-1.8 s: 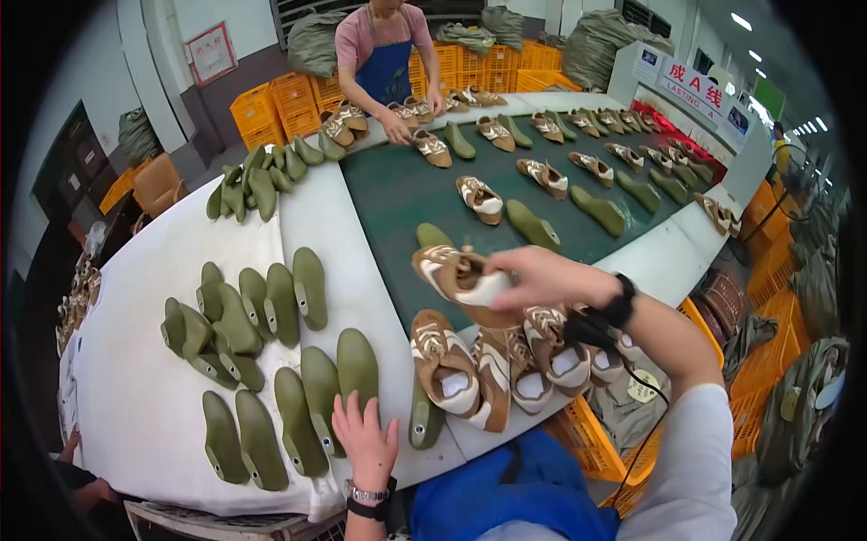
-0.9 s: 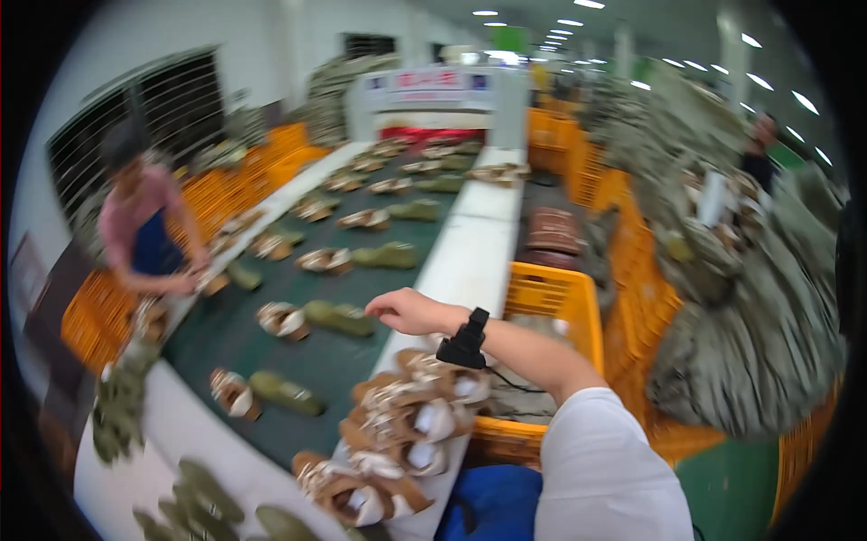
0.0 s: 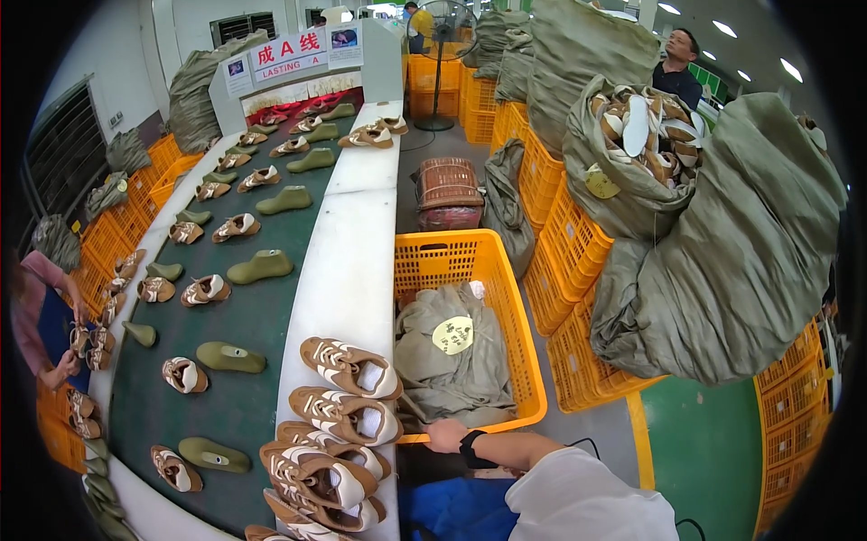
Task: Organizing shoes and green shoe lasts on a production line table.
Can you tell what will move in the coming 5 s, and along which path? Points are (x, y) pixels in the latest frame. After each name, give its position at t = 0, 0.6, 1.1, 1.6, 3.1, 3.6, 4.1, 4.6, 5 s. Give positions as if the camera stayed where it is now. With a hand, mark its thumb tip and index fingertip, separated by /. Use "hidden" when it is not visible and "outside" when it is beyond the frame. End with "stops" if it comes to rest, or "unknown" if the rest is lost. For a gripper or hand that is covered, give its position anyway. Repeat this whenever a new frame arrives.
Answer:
green shoe last: outside outside outside outside outside (220, 513) stops
brown and white sneaker: (271, 534) (271, 534) (271, 534) (271, 534) (271, 534) (271, 534) (271, 534) outside outside
left hand: outside outside outside outside outside (235, 517)/(219, 507) outside outside outside
right hand: (428, 444)/(431, 436) (427, 444)/(427, 433) (421, 441)/(424, 431) (435, 427)/(438, 415) (438, 434)/(442, 423) (441, 435)/(440, 423) (437, 429)/(440, 419) (436, 426)/(434, 412) outside

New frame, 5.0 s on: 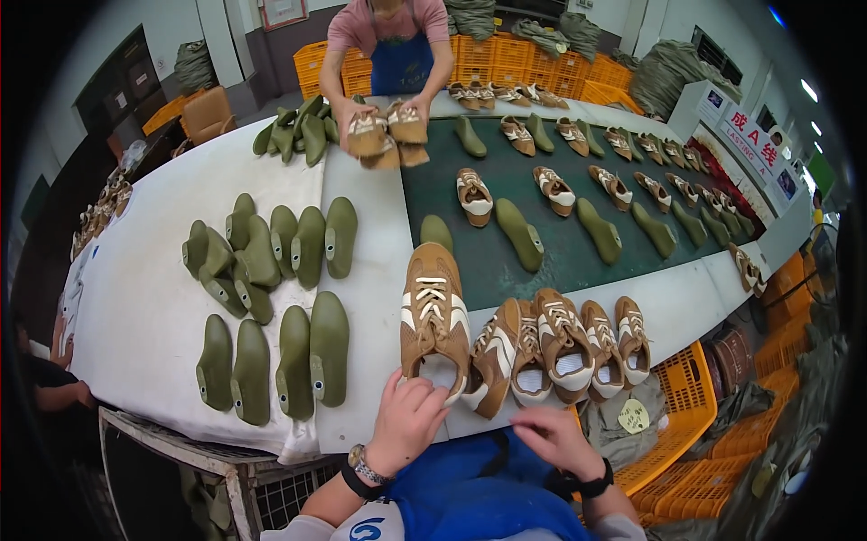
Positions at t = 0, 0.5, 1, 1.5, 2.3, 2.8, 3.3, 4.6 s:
brown and white sneaker: (435, 322) (393, 383) (398, 373) (400, 386) (357, 419) (425, 342) (503, 351) hidden
left hand: (445, 412)/(444, 394) (393, 418)/(373, 393) (390, 405)/(381, 390) (387, 404)/(376, 381) (358, 439)/(351, 438) (425, 372)/(416, 361) (413, 374)/(408, 348) (396, 335)/(404, 323)
right hand: (516, 438)/(513, 415) (411, 404)/(399, 391) (400, 406)/(407, 391) (403, 399)/(417, 396) (371, 431)/(353, 403) (449, 394)/(437, 318) (513, 383)/(522, 338) (483, 448)/(490, 431)

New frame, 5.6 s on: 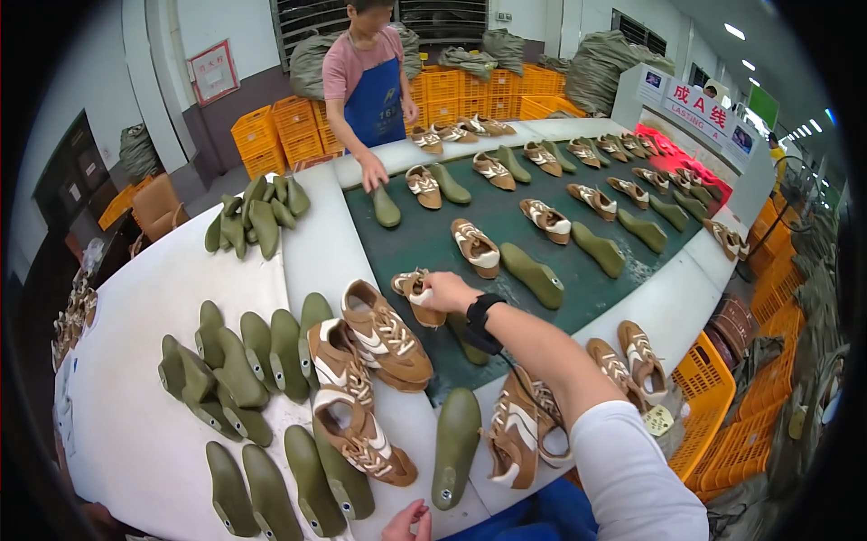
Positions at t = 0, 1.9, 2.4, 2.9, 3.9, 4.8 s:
brown and white sneaker: (423, 298) (436, 279) stops
bunch of brown sneakers: (363, 376) (343, 374) (586, 281) (620, 367) (618, 379) (617, 383)
left hand: (426, 516)/(419, 501) (309, 366)/(317, 358) (494, 298)/(503, 255) (616, 411)/(626, 410) (589, 385)/(605, 348) (469, 469)/(460, 440)
right hand: (421, 304)/(425, 290) (354, 382)/(349, 358) (660, 313)/(672, 291) (656, 358)/(648, 356) (644, 347)/(629, 316) (673, 399)/(667, 382)

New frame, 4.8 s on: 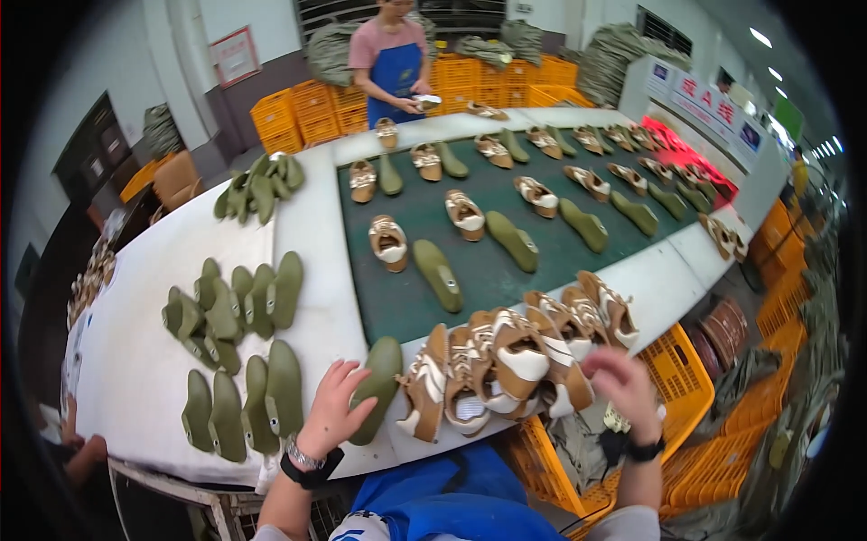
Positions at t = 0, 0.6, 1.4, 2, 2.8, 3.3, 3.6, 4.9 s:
green shoe last: (375, 388) (384, 378) (378, 375) (381, 388) (371, 378) (367, 377) (397, 372) (397, 372)
green shoe last: (283, 388) (283, 388) (283, 388) (283, 388) (321, 392) (359, 382) stops
green shoe last: (259, 404) (259, 404) (250, 403) (279, 234) (249, 232) stops
green shoe last: (226, 417) (226, 417) (226, 417) (226, 417) (226, 417) (227, 419) (307, 396) (323, 387)
green shoe last: (198, 411) (198, 411) (198, 411) (198, 411) (198, 411) (198, 411) (198, 411) (281, 392)
left hand: (372, 403)/(366, 373) (372, 443)/(363, 415) (253, 418)/(253, 413) (277, 235)/(273, 228) (331, 419)/(307, 385) (235, 429)/(224, 427) (322, 412)/(307, 402) (285, 392)/(269, 373)
right hand: (594, 379)/(588, 360) (384, 422)/(377, 394) (382, 421)/(371, 397) (389, 435)/(377, 413) (362, 424)/(356, 393) (343, 417)/(345, 390) (368, 415)/(364, 383) (354, 416)/(357, 383)

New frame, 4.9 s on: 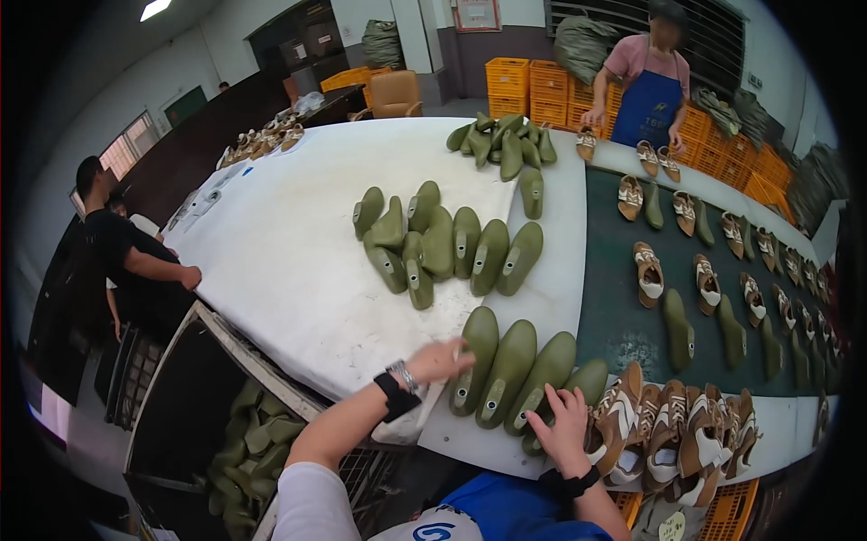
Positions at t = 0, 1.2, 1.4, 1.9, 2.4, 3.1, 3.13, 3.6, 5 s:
green shoe last: (386, 264) (385, 261) (390, 262) (392, 296) (416, 333) stops
brown and white sneaker: hidden (562, 277) (562, 277) (562, 277) (562, 277) (567, 276) (565, 274) (590, 304) (476, 367)
left hand: (469, 358)/(459, 331) (396, 286)/(375, 257) (392, 272)/(370, 249) (386, 318)/(374, 291) (451, 333)/(455, 309) (558, 289)/(550, 256) (554, 293)/(548, 260) (526, 307)/(555, 293) (472, 394)/(474, 381)
right hand: (529, 417)/(549, 389) (526, 422)/(547, 395) (529, 419)/(552, 393) (525, 421)/(548, 394) (523, 419)/(546, 392) (520, 421)/(544, 395) (519, 421)/(543, 395) (552, 415)/(576, 382) (515, 276)/(517, 269)

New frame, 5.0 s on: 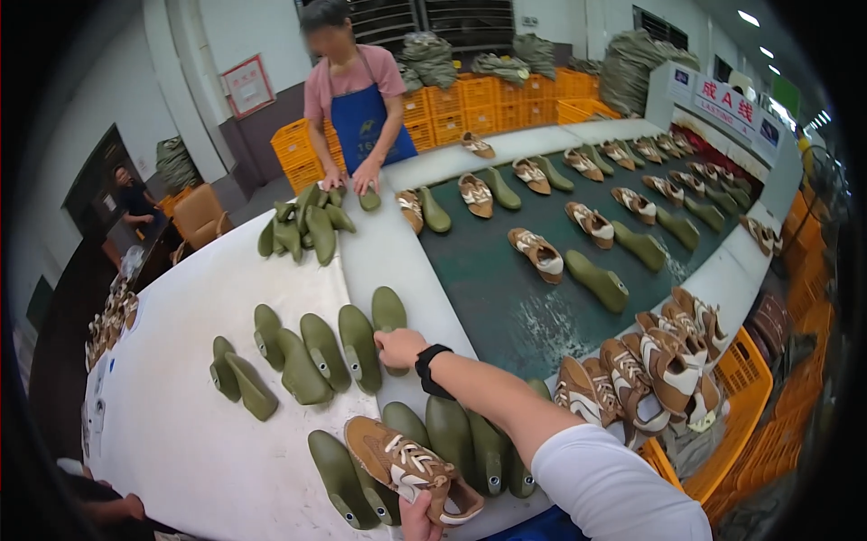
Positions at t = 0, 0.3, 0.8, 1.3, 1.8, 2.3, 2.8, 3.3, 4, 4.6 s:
brown and white sneaker: (412, 469) (404, 465) (402, 466) (398, 408) (462, 282) stops
green shoe last: (390, 322) (468, 299) (514, 312) (513, 298) (513, 298) (515, 309) stops
left hand: (428, 489)/(420, 473) (417, 489)/(415, 470) (398, 486)/(405, 463) (406, 457)/(411, 429) (454, 476)/(428, 459) (454, 469)/(428, 453) (458, 464)/(432, 453) (454, 452)/(421, 441) (390, 469)/(359, 459) (341, 472)/(321, 467)
right hand: (387, 352)/(385, 343) (485, 322)/(477, 319) (523, 337)/(513, 327) (460, 431)/(438, 413) (478, 299)/(466, 289) (523, 329)/(524, 308) (490, 344)/(482, 320) (485, 461)/(480, 429) (475, 459)/(476, 430) (474, 460)/(475, 431)

